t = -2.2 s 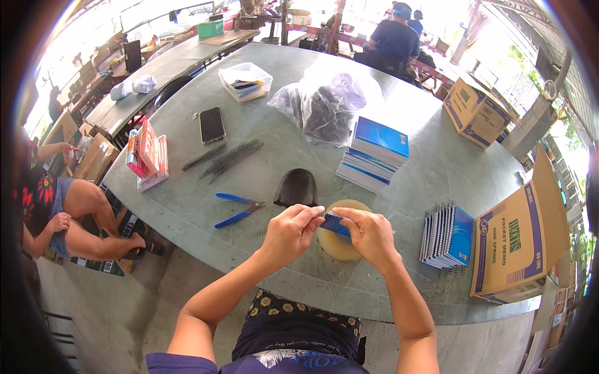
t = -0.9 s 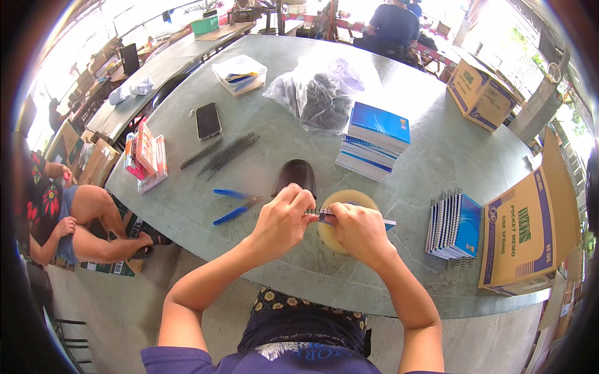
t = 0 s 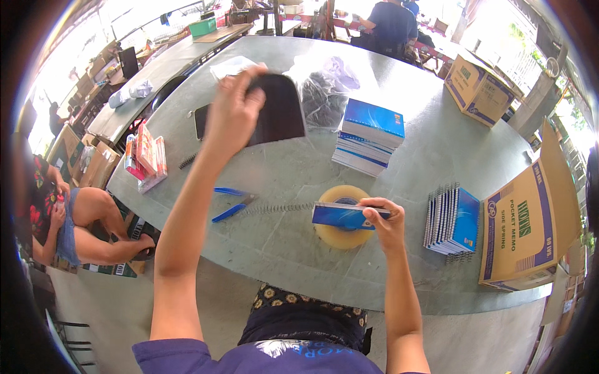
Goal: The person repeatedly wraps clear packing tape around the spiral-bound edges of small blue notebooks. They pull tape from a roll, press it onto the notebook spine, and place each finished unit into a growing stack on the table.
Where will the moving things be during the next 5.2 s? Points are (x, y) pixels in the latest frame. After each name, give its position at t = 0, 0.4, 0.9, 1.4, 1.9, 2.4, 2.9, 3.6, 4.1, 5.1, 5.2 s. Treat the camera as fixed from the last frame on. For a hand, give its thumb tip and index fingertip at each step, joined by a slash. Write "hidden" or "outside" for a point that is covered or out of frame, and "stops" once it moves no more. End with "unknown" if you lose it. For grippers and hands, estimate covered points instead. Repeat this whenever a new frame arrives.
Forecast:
small blue notebook: (348, 217) (341, 217) (343, 217) (341, 215) (336, 214) (335, 216) (335, 215) (346, 219) (343, 222) (347, 221) (348, 220)
black rounded rubber pad: (274, 110) (290, 201) (296, 205) (289, 246) (289, 246) (289, 246) (289, 246) (301, 204) (306, 206) (317, 206) (328, 239)
blue-handled cutting pliers: (235, 202) (235, 202) (235, 202) (235, 203) (262, 197) (293, 213) (280, 217) (231, 212) stops
black spiral wire coil: (279, 208) (279, 205) (278, 202) (278, 198) (295, 197) (299, 198) (288, 195) hidden hidden hidden (321, 200)
left hand: (259, 91)/(261, 72) (283, 198)/(291, 186) (288, 200)/(289, 187) (239, 218)/(244, 191) (261, 215)/(259, 190) (281, 229)/(287, 198) (272, 233)/(273, 214) (295, 194)/(298, 177) (301, 209)/(308, 195) (308, 192)/(309, 176) (325, 225)/(332, 214)
right hand: (360, 211)/(362, 207) (349, 217)/(351, 211) (351, 217)/(351, 211) (317, 210)/(323, 203) (319, 206)/(328, 198) (319, 209)/(323, 201) (314, 206)/(319, 199) (353, 216)/(355, 208) (347, 220)/(347, 213) stops

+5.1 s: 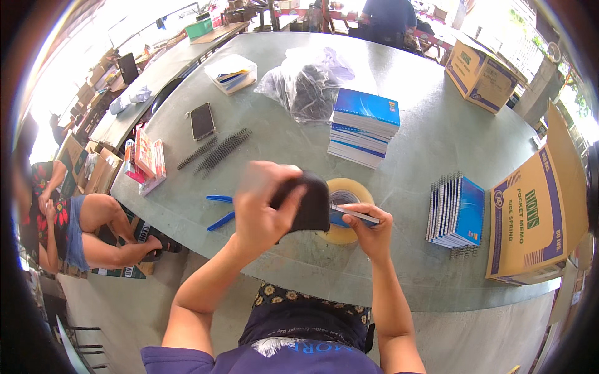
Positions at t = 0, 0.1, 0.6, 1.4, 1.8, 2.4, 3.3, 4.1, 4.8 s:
small blue notebook: (343, 217) (344, 216) (346, 215) (336, 214) (340, 212) (341, 213) (340, 218) (354, 209) (349, 209)
black rounded rubber pad: (305, 203) (320, 236) (325, 247) (304, 264) (286, 257) stops
black spiral wire coil: hidden (315, 196) (322, 200) (328, 199) (319, 204) (320, 204) (315, 207) (331, 203) (345, 199)
left hand: (298, 188)/(297, 172) (318, 222)/(324, 210) (327, 229)/(331, 219) (315, 243)/(319, 232) (327, 214)/(330, 196) (337, 215)/(337, 200) (338, 215)/(331, 208) (349, 196)/(341, 185) (342, 210)/(344, 195)
right hand: (342, 218)/(344, 208) (341, 219)/(343, 206) (342, 222)/(341, 206) (345, 220)/(345, 203) (351, 215)/(351, 206) (352, 215)/(347, 209) (358, 210)/(351, 209) (354, 199)/(353, 194) (360, 211)/(361, 203)

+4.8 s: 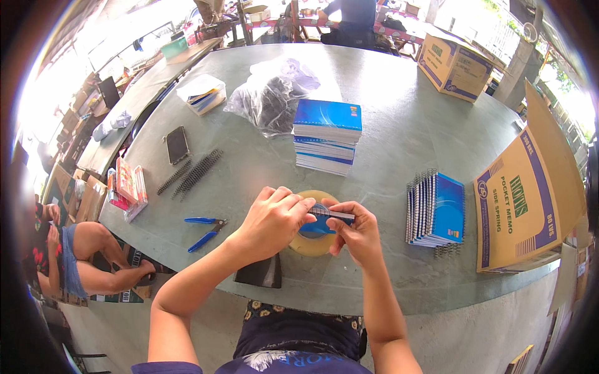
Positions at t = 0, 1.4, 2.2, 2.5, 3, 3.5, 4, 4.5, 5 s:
small blue notebook: (318, 220) (320, 217) (316, 221) (319, 217) (317, 221) (320, 223) (313, 219) (300, 215) (322, 223)
black spiral wire coil: (314, 210) (308, 210) (308, 211) (312, 205) (310, 210) (308, 213) (304, 210) (301, 207) (319, 215)
left hand: (311, 222)/(311, 207) (317, 219)/(317, 200) (312, 221)/(314, 200) (312, 221)/(313, 197) (313, 218)/(311, 199) (317, 222)/(318, 205) (325, 224)/(329, 205) (337, 228)/(340, 214) (325, 225)/(336, 210)

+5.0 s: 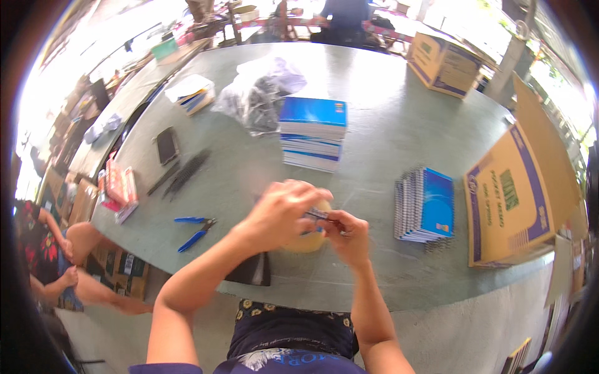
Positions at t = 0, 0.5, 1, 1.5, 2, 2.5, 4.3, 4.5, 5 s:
small blue notebook: (307, 220) (373, 180) (433, 200) (430, 197) (435, 200) stops
small blue notebook: (314, 111) (314, 111) (314, 111) (314, 111) (313, 113) (299, 209) (287, 220) stops
black spiral wire coil: (304, 211) (389, 161) (415, 192) (414, 193) (424, 197) hidden hidden hidden hidden
left hand: (309, 221)/(320, 206) (354, 177)/(362, 153) (419, 240)/(426, 210) (404, 212)/(407, 204) (282, 127)/(288, 123) (245, 186)/(245, 178) (264, 211)/(268, 210) (259, 220)/(258, 210) (258, 227)/(257, 215)
right hand: (321, 223)/(321, 217) (415, 186)/(418, 169) (459, 194)/(454, 186) (447, 191)/(453, 177) (434, 162)/(439, 139) (308, 204)/(307, 198) (277, 211)/(277, 207) (277, 213)/(278, 206) (276, 219)/(281, 210)

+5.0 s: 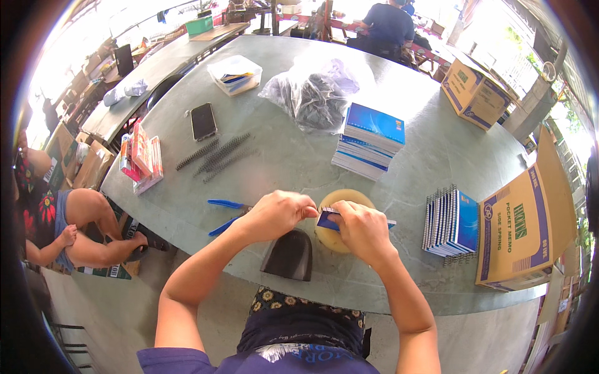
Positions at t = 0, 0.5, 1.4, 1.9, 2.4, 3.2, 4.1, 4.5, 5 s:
small blue notebook: (343, 221) (346, 219) (348, 223) (348, 223) (347, 217) (354, 224) (367, 226) (348, 227) (362, 230)
black rounded rubber pad: (288, 255) (288, 255) (288, 255) (288, 255) (288, 255) (325, 253) (346, 216) (325, 278) (299, 260)
blue-handled cutting pliers: (229, 214) (234, 218) (318, 208) (326, 211) (261, 216) stops
black spiral wire coil: (292, 210) (290, 211) hidden hidden (297, 195) (307, 201) (324, 211) (332, 215) (355, 220)
left hand: (311, 222)/(310, 210) (226, 233)/(240, 204) (301, 220)/(290, 201) (301, 218)/(292, 201) (273, 230)/(254, 206) (325, 239)/(338, 229) (342, 213)/(348, 198) (336, 263)/(343, 250) (357, 230)/(357, 212)
right hand: (331, 217)/(336, 209) (331, 208)/(336, 199) (327, 209)/(334, 204) (328, 210)/(334, 204) (355, 217)/(360, 201) (359, 224)/(359, 217) (353, 233)/(352, 217) (351, 236)/(348, 219) (364, 237)/(365, 226)

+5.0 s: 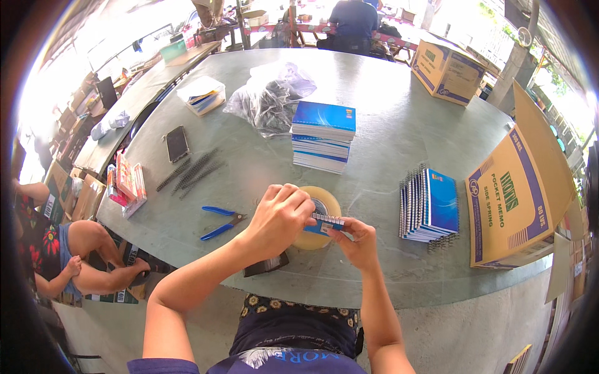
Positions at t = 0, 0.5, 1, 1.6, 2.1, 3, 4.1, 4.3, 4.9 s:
small blue notebook: (316, 224) (314, 221) (305, 219) (418, 186) (436, 196) stops
small blue notebook: (325, 116) (325, 116) (325, 116) (325, 116) (325, 116) (332, 178) (303, 212) stops
black spiral wire coil: (309, 215) (299, 213) (304, 215) (410, 187) (418, 192) (423, 196) stops
black spiral wire coil: hidden hidden hidden hidden hidden hidden (203, 174) (206, 206) (239, 208)
left hand: (314, 225)/(311, 207) (330, 227)/(329, 216) (336, 232)/(343, 223) (321, 202)/(324, 184) (321, 218)/(326, 211) (310, 184)/(315, 172) (214, 172)/(214, 156) (236, 194)/(243, 169) (261, 210)/(266, 204)
right hand: (328, 232)/(328, 220) (331, 231)/(331, 222) (333, 231)/(334, 222) (432, 214)/(437, 200) (433, 226)/(430, 215) (343, 197)/(350, 182) (302, 208)/(301, 202) (300, 205)/(300, 198) (298, 208)/(295, 202)

